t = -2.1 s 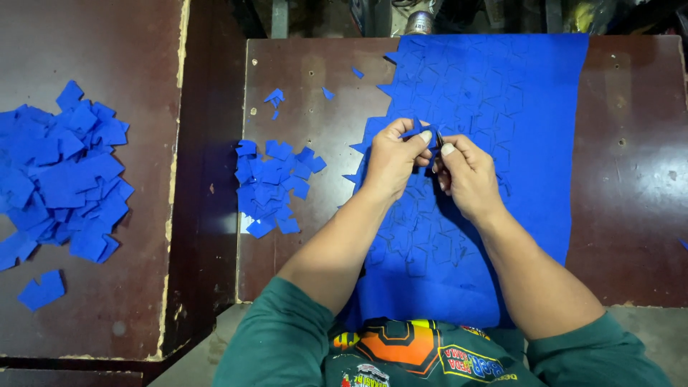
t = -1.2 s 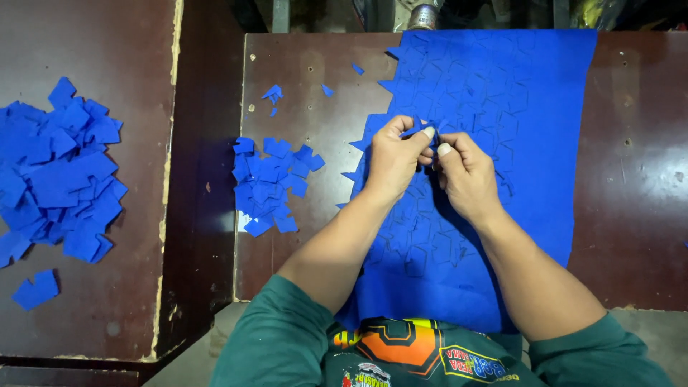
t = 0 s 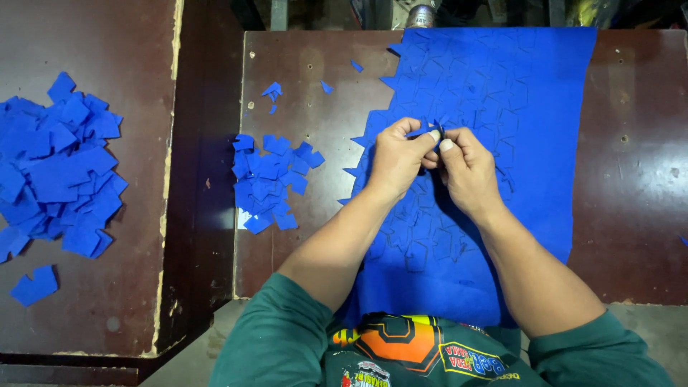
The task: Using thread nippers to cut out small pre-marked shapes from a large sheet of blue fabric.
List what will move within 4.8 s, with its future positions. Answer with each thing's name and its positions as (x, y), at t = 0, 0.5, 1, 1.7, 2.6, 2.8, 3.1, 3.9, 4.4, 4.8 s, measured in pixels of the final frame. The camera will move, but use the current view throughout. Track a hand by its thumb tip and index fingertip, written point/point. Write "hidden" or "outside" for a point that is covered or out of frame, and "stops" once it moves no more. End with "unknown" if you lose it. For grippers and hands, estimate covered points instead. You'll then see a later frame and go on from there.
red-handled thread nippers: (442, 140) (444, 138) (440, 139) (449, 140) (477, 142) (472, 151) (461, 155) (439, 143) (439, 142) (478, 138)
small blue fabric piece: (431, 129) (432, 129) (429, 129) (433, 132) (449, 146) (442, 137) (432, 129) (430, 125) (429, 124) (447, 138)
left hand: (436, 133)/(434, 129) (440, 134)/(431, 124) (434, 130)/(428, 127) (436, 135)/(434, 132) (442, 147)/(444, 137) (435, 137)/(440, 128) (420, 126)/(430, 114) (419, 116)/(431, 104) (418, 124)/(429, 105) (436, 146)/(439, 130)
right hand: (449, 143)/(437, 144) (451, 139)/(437, 141) (446, 142)/(435, 145) (456, 139)/(442, 139) (459, 134)/(469, 126) (481, 125)/(468, 122) (467, 133)/(449, 126) (447, 146)/(430, 140) (446, 145)/(430, 143) (454, 136)/(460, 126)

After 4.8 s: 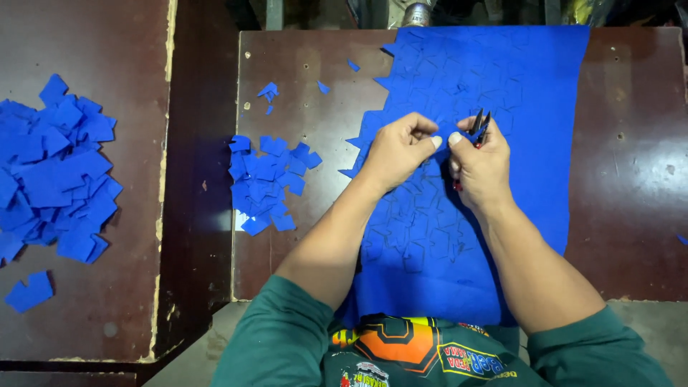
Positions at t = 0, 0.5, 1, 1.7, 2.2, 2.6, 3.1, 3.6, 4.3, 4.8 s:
red-handled thread nippers: (475, 138) (448, 156) (434, 144) (433, 143) (433, 142) (434, 141) (467, 135) (461, 145) (436, 144) (433, 141)
small blue fabric piece: (444, 138) (425, 112) (423, 117) (431, 124) (433, 122) (433, 121) (441, 128) (432, 130) (428, 127) (431, 124)
left hand: (433, 145)/(436, 130) (414, 121)/(417, 114) (409, 119)/(412, 117) (420, 126)/(425, 128) (422, 124)/(427, 126) (423, 127)/(428, 128) (427, 130)/(430, 124) (424, 132)/(426, 125) stops
right hand: (451, 136)/(457, 126) (450, 140)/(429, 131) (439, 145)/(423, 142) (438, 141)/(426, 147) (439, 142)/(426, 147) (439, 142)/(426, 145) (452, 134)/(453, 122) (455, 131)/(447, 123) (440, 145)/(428, 133) (438, 144)/(426, 133)

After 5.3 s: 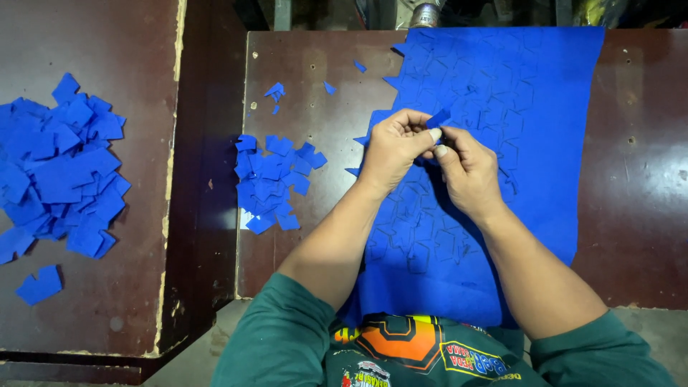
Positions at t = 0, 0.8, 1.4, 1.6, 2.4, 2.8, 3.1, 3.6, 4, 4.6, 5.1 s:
red-handled thread nippers: (437, 146) (440, 142) (442, 142) (442, 142) (440, 144) (440, 142) (441, 142) (441, 142) (441, 143) (458, 134) (441, 142)
right hand: (441, 144)/(435, 131) (444, 145)/(437, 131) (445, 143)/(435, 135) (445, 143)/(436, 134) (446, 145)/(435, 134) (445, 144)/(434, 136) (445, 144)/(434, 138) (444, 143)/(434, 138) (446, 143)/(435, 137) (461, 138)/(446, 127) (446, 146)/(434, 138)

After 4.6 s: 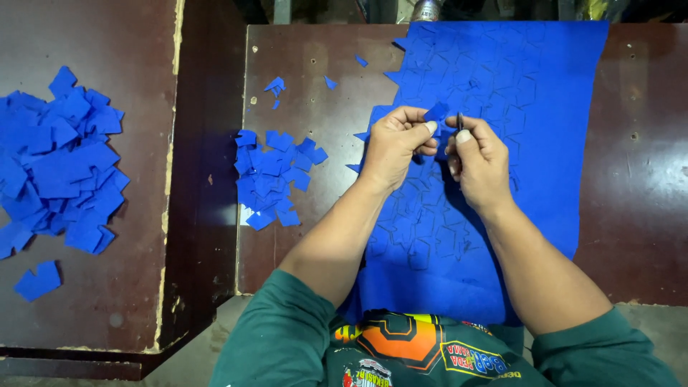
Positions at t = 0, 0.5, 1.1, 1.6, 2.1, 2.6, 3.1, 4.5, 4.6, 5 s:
red-handled thread nippers: (460, 129) (443, 137) (451, 140) (471, 138) (473, 135) (456, 141) (446, 136) stops
small blue fabric piece: (436, 119) (437, 120) (437, 118) (439, 131) (444, 131) (437, 126) (436, 127) (436, 134) stops
left hand: (432, 124)/(432, 116) (435, 127)/(434, 119) (433, 124)/(432, 116) (431, 121)/(435, 124) (437, 123)/(439, 125) (428, 122)/(429, 113) (431, 124)/(433, 120) (434, 128)/(435, 127) stops
right hand: (463, 134)/(448, 122) (448, 141)/(436, 133) (457, 139)/(442, 126) (446, 142)/(455, 124) (448, 139)/(458, 122) (458, 135)/(444, 120) (452, 138)/(435, 134) (450, 138)/(438, 145) stops

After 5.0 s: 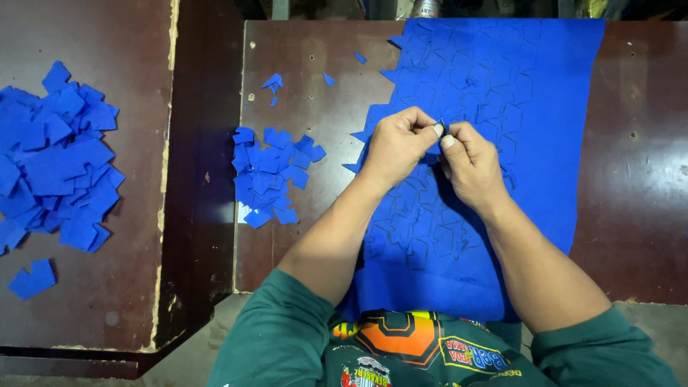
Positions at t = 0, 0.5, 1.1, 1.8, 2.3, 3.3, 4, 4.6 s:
red-handled thread nippers: (443, 134) (468, 149) (465, 146) (475, 135) (483, 146) (482, 165) (516, 163) (542, 161)
large blue fabric sheet: (479, 161) (479, 161) (479, 161) (479, 161) (481, 170) (493, 173) (508, 162) (510, 149)
left hand: (434, 130)/(436, 129) (422, 127)/(432, 112) (295, 119)/(302, 97) (373, 187)/(377, 164) (382, 193)/(370, 178) (395, 195)/(368, 200) (415, 188)/(410, 189) (449, 201)/(441, 199)
right hand: (449, 137)/(438, 143) (477, 121)/(457, 119) (473, 122)/(470, 104) (479, 143)/(476, 122) (478, 153)/(476, 131) (480, 178)/(476, 148) (461, 219)/(446, 204) (539, 171)/(538, 156)

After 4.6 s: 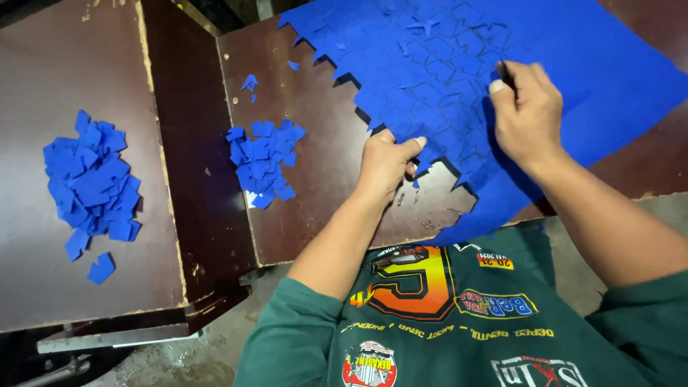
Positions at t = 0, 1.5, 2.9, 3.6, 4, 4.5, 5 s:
red-handled thread nippers: (502, 74) (507, 84) (543, 54) (497, 173) (570, 109) (538, 141) (509, 170)
large blue fabric sheet: (484, 75) (472, 53) (481, 31) (508, 49) (521, 42) (521, 21) (528, 23)
left hand: (423, 140)/(416, 141) (447, 125)/(435, 134) (464, 129)/(465, 137) (471, 117)/(472, 151) (482, 127)/(476, 145) (491, 119)/(491, 140) (502, 108)/(494, 137)
right hand: (500, 84)/(498, 70) (502, 93)/(511, 73) (538, 61)/(540, 49) (498, 149)/(482, 149) (574, 112)/(560, 108) (557, 115)/(542, 103) (518, 144)/(496, 148)

